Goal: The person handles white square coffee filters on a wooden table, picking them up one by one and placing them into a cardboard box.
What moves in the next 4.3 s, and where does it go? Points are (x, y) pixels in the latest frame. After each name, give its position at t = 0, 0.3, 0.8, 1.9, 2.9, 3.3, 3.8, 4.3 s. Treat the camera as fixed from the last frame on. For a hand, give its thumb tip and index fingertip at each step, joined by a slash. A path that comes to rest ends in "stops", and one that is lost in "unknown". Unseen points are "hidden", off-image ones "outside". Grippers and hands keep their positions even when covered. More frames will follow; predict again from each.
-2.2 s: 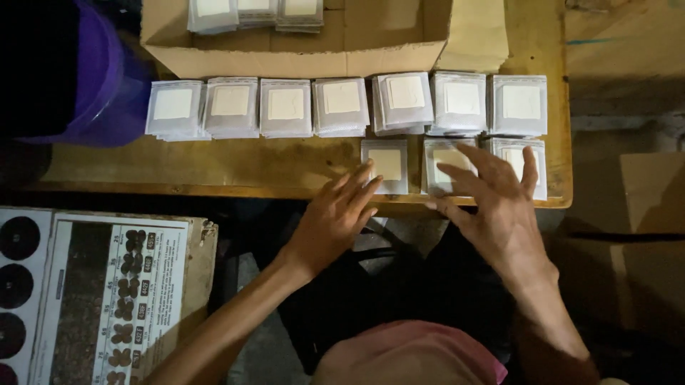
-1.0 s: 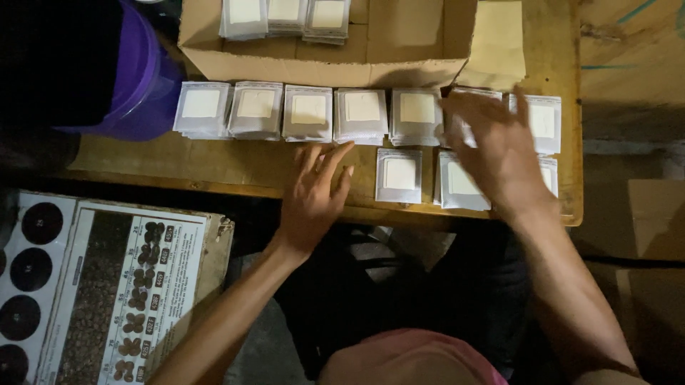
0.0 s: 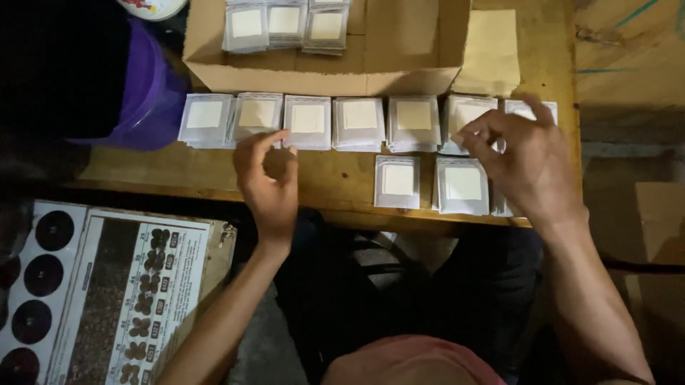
white square coffee filter: hidden outside outside hidden outside outside (353, 6) (382, 81)
left hand: (290, 147)/(286, 135) (214, 142)/(232, 145) (251, 143)/(221, 132) (269, 148)/(270, 141) outside outside (352, 5)/(341, 7) (356, 57)/(351, 59)
right hand: (457, 139)/(466, 137) (426, 141)/(405, 125) (356, 146)/(336, 123) outside outside outside outside (363, 73)/(374, 58)

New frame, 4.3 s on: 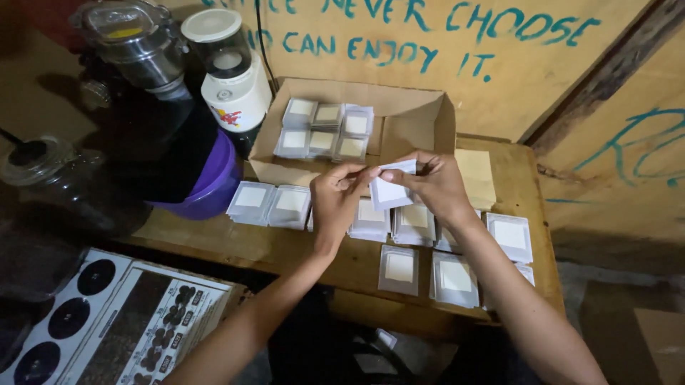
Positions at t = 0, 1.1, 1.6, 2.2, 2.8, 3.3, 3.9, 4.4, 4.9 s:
white square coffee filter: (393, 185) (384, 210) (388, 226) (381, 216) (394, 230) (380, 265) (384, 233) (392, 218) (394, 224)
left hand: (378, 169)/(374, 169) (371, 220)/(367, 216) (374, 227)/(366, 229) (378, 234)/(365, 222) (372, 233)/(375, 233) (377, 235)/(387, 248) (381, 239)/(373, 226) (385, 242)/(364, 198) (388, 250)/(365, 197)
right hand: (381, 179)/(389, 171) (375, 218)/(381, 206) (370, 244)/(373, 229) (390, 223)/(377, 233) (411, 231)/(407, 233) (381, 261)/(375, 241) (383, 246)/(389, 240) (392, 247)/(401, 225) (395, 251)/(403, 230)

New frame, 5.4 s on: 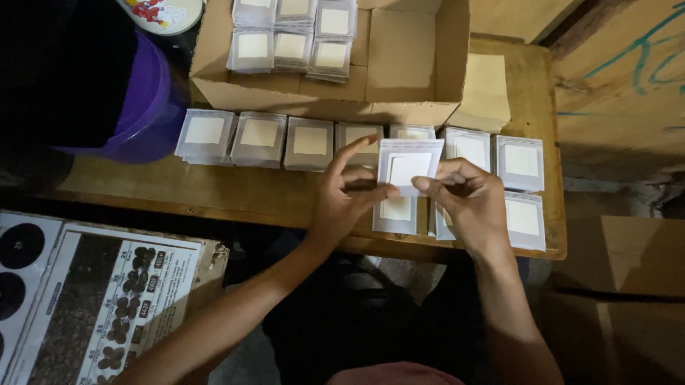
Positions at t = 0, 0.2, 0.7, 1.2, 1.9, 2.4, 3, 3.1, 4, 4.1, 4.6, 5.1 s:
white square coffee filter: (409, 167) (410, 165) (409, 196) (403, 209) (400, 206) (396, 214) stops
white square coffee filter: (254, 4) (254, 4) (254, 4) (254, 4) (254, 4) (254, 4) (254, 4) (254, 4) (254, 4) (254, 4) outside outside
left hand: (397, 193)/(367, 135) (393, 184)/(374, 141) (394, 192)/(376, 165) (392, 204)/(376, 187) (378, 202)/(375, 190) (373, 179)/(370, 165) (273, 46)/(278, 28) (254, 37)/(264, 22) (230, 38)/(239, 30) (229, 41)/(241, 34) (239, 41)/(242, 36) (225, 30)/(234, 22)
right hand: (417, 183)/(423, 172) (422, 175)/(432, 156) (426, 211)/(445, 173) (431, 201)/(432, 201) (406, 231)/(404, 211) (482, 175)/(491, 159) (415, 105)/(410, 98) (399, 81)/(388, 77) outside outside outside outside

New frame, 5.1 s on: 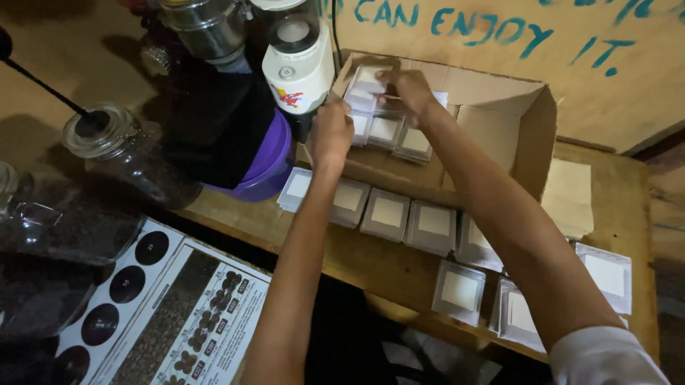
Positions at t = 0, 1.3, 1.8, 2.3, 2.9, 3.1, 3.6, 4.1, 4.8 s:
white square coffee filter: (369, 81) (465, 278) (464, 278) (454, 288) (448, 281) (437, 276) (437, 273) (460, 268) (478, 266)
left hand: (341, 119)/(349, 113) (453, 267)/(450, 258) (429, 258)/(439, 262) (437, 267)/(444, 270) (439, 269)/(433, 272) (425, 260)/(424, 261) (424, 257)/(422, 256) (452, 290)/(441, 253) (456, 288)/(450, 296)
right hand: (377, 76)/(375, 79) (466, 266)/(470, 271) (489, 258)/(478, 274) (465, 268)/(463, 273) (456, 276)/(461, 283) (431, 281)/(442, 288) (441, 282)/(450, 279) (457, 271)/(472, 276) (483, 270)/(494, 277)

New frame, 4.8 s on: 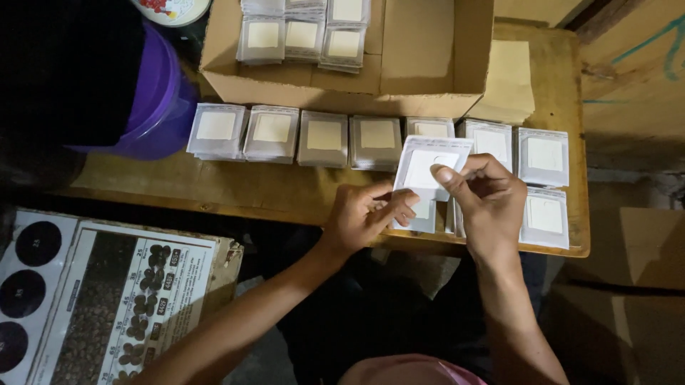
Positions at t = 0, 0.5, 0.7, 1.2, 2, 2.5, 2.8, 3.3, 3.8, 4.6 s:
white square coffee filter: (431, 168) (420, 204) (416, 185) (414, 193) (406, 198) (405, 190) (382, 173) (390, 169) (385, 167) (425, 173)
left hand: (412, 196)/(407, 206) (399, 190)/(406, 209) (390, 183)/(405, 208) (414, 192)/(386, 203) (395, 171)/(387, 184) (403, 185)/(390, 185) (379, 169)/(367, 176) (388, 173)/(372, 175) (378, 172)/(367, 173) (420, 205)/(412, 178)
right hand: (438, 170)/(449, 175) (417, 207)/(427, 149) (427, 191)/(430, 172) (431, 172)/(429, 191) (414, 176)/(413, 188) (416, 172)/(415, 178) (402, 191)/(405, 187) (410, 180)/(417, 167) (434, 179)/(427, 182) (420, 198)/(433, 173)

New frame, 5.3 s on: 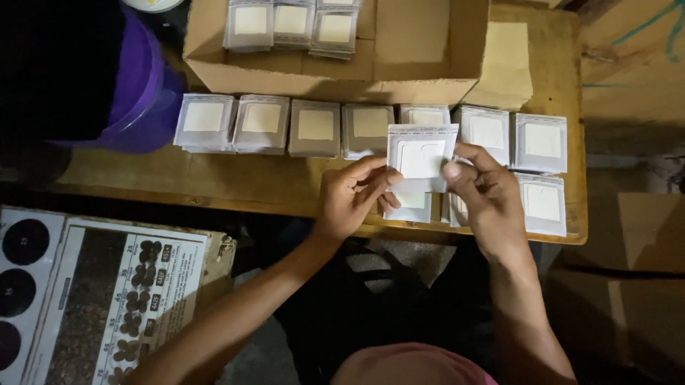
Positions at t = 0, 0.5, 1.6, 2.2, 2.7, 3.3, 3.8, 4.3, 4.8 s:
white square coffee filter: (421, 158) (432, 165) (412, 191) stops
left hand: (397, 180)/(398, 165) (386, 163)/(382, 172) (391, 180)/(384, 173) (419, 216)/(409, 189) (417, 223)/(421, 191) (419, 224)/(421, 190) (436, 221)/(425, 184) (310, 34)/(315, 50) outside
right hand: (450, 168)/(442, 154) (452, 164)/(459, 163) (423, 223)/(419, 190) (483, 233)/(481, 182) (479, 236)/(473, 194) (482, 233)/(473, 192) (493, 206)/(495, 185) (448, 74)/(462, 105) outside

